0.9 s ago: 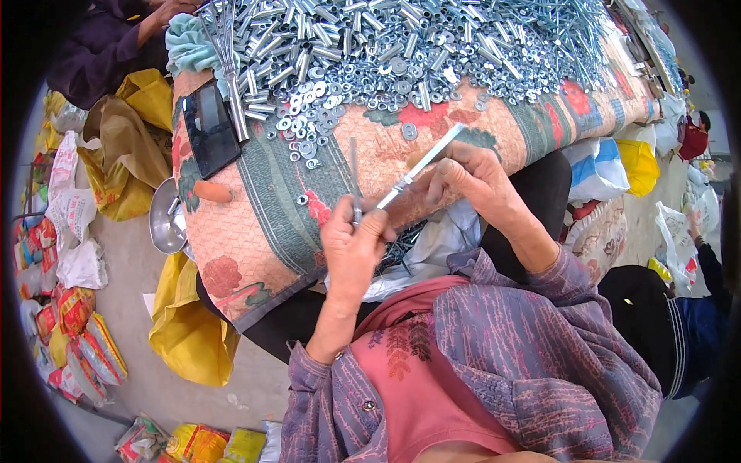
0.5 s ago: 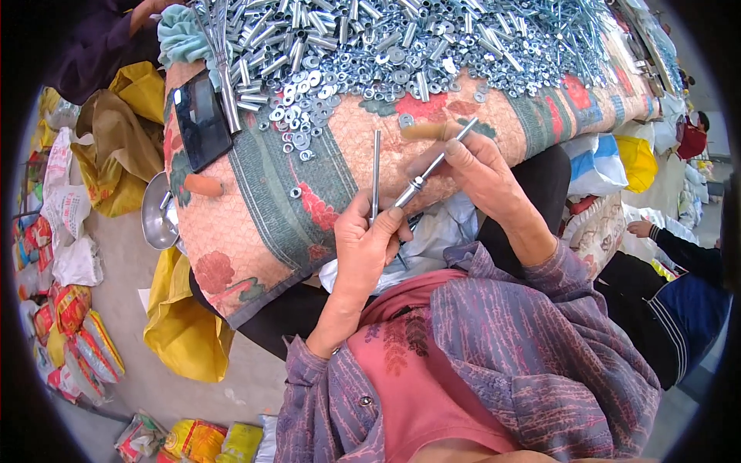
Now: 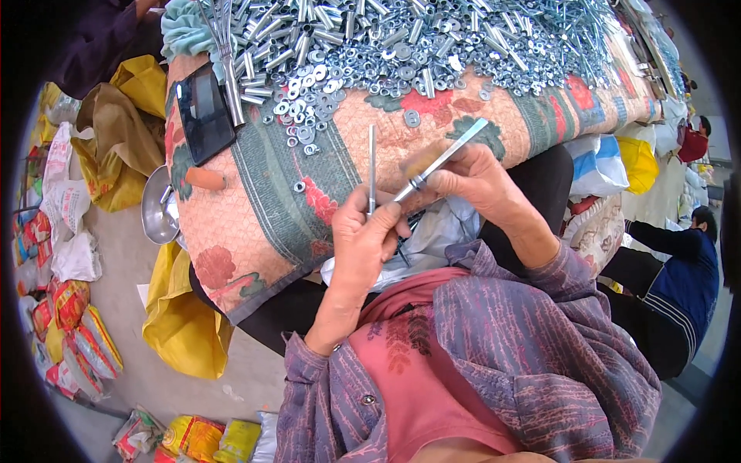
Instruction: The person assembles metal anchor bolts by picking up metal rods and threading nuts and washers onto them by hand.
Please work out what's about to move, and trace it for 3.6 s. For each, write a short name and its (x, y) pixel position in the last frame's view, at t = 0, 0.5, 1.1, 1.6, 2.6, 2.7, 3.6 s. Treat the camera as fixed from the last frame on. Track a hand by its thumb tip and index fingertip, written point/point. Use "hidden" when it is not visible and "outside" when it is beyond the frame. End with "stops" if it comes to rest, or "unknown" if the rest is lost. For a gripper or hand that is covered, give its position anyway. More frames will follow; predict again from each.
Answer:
threaded metal bolt rod: (372, 171) (391, 189) (344, 178) (355, 176) (372, 179) (379, 180) (361, 186)
flat metal washer: (412, 118) (412, 118) (409, 113) (406, 128) (385, 138) (390, 142) (363, 215)
left hand: (387, 201)/(385, 205) (390, 212)/(377, 210) (362, 205)/(362, 205) (366, 205)/(369, 209) (368, 207)/(370, 200) (373, 208)/(375, 204) (373, 216)/(370, 190)
right hand: (443, 151)/(424, 155) (413, 180)/(410, 187) (419, 123)/(412, 110) (426, 108)/(419, 104) (399, 125)/(393, 114) (395, 131)/(395, 125) (487, 99)/(489, 90)

